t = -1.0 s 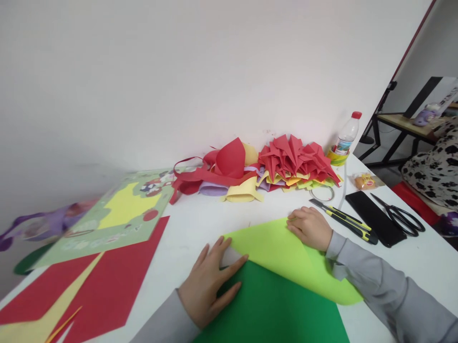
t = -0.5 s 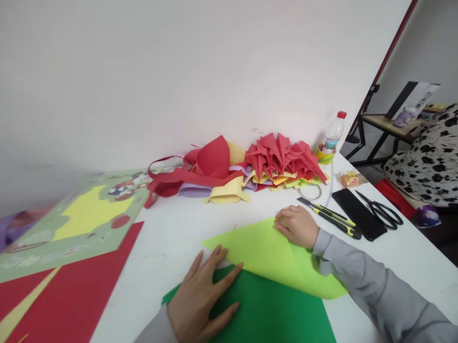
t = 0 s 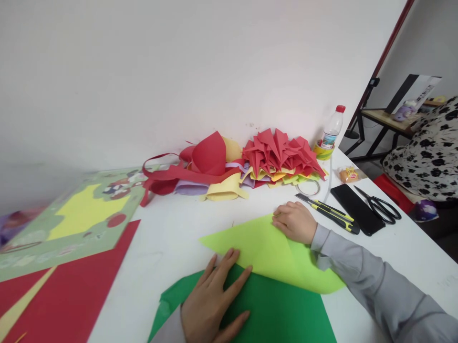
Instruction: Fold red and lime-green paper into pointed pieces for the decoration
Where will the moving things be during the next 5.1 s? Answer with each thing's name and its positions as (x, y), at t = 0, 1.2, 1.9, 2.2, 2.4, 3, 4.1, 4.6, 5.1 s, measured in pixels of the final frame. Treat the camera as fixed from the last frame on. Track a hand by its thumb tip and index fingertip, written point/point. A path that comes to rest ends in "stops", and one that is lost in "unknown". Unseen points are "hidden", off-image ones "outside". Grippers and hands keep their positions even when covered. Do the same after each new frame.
lime-green paper sheet: (272, 250) (269, 250) (268, 250) (268, 251) (269, 251) (274, 256) (272, 252) (252, 238) (250, 236)
left hand: (242, 304)/(251, 270) (269, 323)/(285, 288) (282, 332)/(298, 296) outside/(306, 303) outside/(312, 307) outside/(294, 294) outside/(308, 310) (287, 330)/(282, 276) (284, 321)/(279, 271)
right hand: (272, 223)/(276, 225) (271, 222)/(276, 224) (271, 223)/(276, 225) (271, 222)/(276, 225) (272, 222)/(276, 224) (267, 245)/(276, 225) (264, 256)/(275, 225) (280, 267)/(275, 261) (282, 288)/(285, 278)

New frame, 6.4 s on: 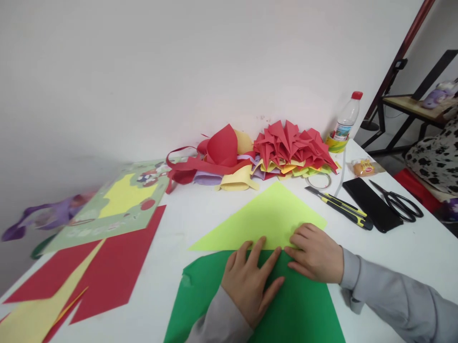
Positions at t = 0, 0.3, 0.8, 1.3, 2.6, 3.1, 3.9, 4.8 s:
lime-green paper sheet: (266, 219) (266, 219) (273, 216) stops
left hand: (278, 277)/(279, 249) (269, 273)/(265, 248) (260, 265)/(252, 240) (249, 253)/(239, 234) (239, 243)/(212, 236) (239, 241)/(209, 234) (247, 248)/(222, 234) (254, 254)/(234, 233)
right hand: (286, 266)/(286, 251) (287, 262)/(288, 253) (289, 253)/(293, 250) (291, 249)/(293, 248) stops

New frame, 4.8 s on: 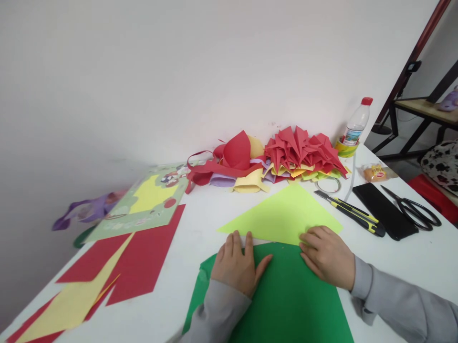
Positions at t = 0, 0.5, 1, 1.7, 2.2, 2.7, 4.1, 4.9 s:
left hand: (264, 255)/(245, 233) (250, 240)/(228, 240) (248, 238)/(226, 239) (263, 251)/(242, 236) (278, 261)/(265, 243) (283, 267)/(285, 250) (287, 264)/(292, 252) (285, 269)/(290, 248)
right hand: (301, 253)/(302, 251) (302, 251)/(302, 252) (301, 251)/(302, 253) (301, 252)/(301, 252) (300, 252)/(301, 252) (300, 253)/(301, 252) (293, 260)/(300, 251) (314, 250)/(321, 258)

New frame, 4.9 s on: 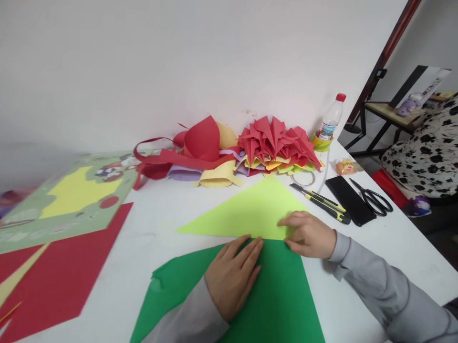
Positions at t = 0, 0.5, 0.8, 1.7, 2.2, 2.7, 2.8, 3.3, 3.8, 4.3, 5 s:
lime-green paper sheet: (253, 212) (254, 211) (254, 211) (257, 212) (259, 210) (259, 208) (259, 208) (262, 221) (248, 210) (237, 204) (255, 222)
left hand: (256, 265)/(263, 243) (246, 255)/(249, 240) (242, 252)/(242, 239) (194, 232)/(186, 241) (213, 233)/(203, 223) (226, 235)/(235, 228) (230, 238)/(237, 231) (254, 262)/(262, 252) (226, 246)/(237, 239) (211, 236)/(224, 229) (251, 259)/(261, 251)
right hand: (287, 243)/(293, 250) (293, 243)/(308, 249) (295, 243)/(311, 248) (295, 241)/(310, 248) (292, 242)/(303, 246) (281, 241)/(278, 232) (278, 238)/(275, 233) (262, 250)/(264, 249) (279, 232)/(277, 228) (294, 216)/(291, 215) (267, 246)/(264, 244)

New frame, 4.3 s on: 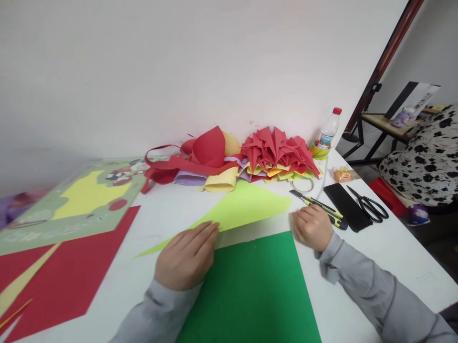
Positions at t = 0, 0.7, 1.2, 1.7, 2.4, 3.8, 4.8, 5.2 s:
lime-green paper sheet: (240, 208) (256, 226) (270, 216) (271, 212) (269, 215) (266, 218) (253, 229) (246, 228)
left hand: (214, 239)/(227, 232) (251, 261)/(261, 254) (224, 241)/(231, 237) (192, 232)/(201, 227) (210, 227)/(211, 232) (196, 237)/(182, 268) (253, 264)/(257, 263) (249, 261)/(257, 257)
right hand: (293, 221)/(290, 220) (267, 249)/(264, 247) (279, 235)/(271, 233) (281, 232)/(273, 229) (279, 235)/(272, 232) (275, 238)/(270, 236) (264, 256)/(263, 255) (267, 253)/(263, 249)

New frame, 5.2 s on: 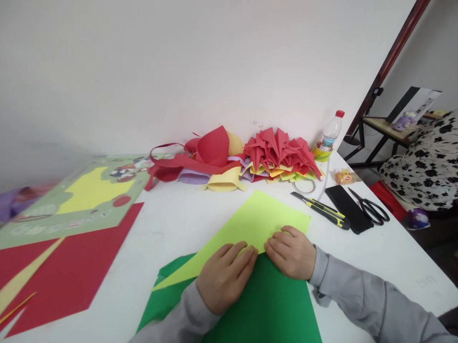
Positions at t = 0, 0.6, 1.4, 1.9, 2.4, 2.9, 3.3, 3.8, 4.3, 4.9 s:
lime-green paper sheet: (249, 227) (251, 212) (259, 204) (250, 212) (248, 217) (257, 267) (262, 262) (266, 269) (262, 267) (266, 259)
left hand: (251, 260)/(259, 256) (227, 244)/(232, 240) (167, 227)/(170, 221) (224, 242)/(234, 237) (205, 244)/(223, 235) (208, 239)/(222, 249) (241, 266)/(249, 259) (246, 270)/(254, 246) (234, 248)/(254, 237) (230, 334)/(258, 279)
right hand: (269, 252)/(265, 248) (291, 227)/(282, 225) (298, 221)/(287, 218) (286, 231)/(277, 229) (298, 217)/(292, 216) (287, 233)/(278, 225) (278, 249)/(280, 236) (276, 255)/(289, 252) (273, 266)/(271, 244) (276, 259)/(273, 241)

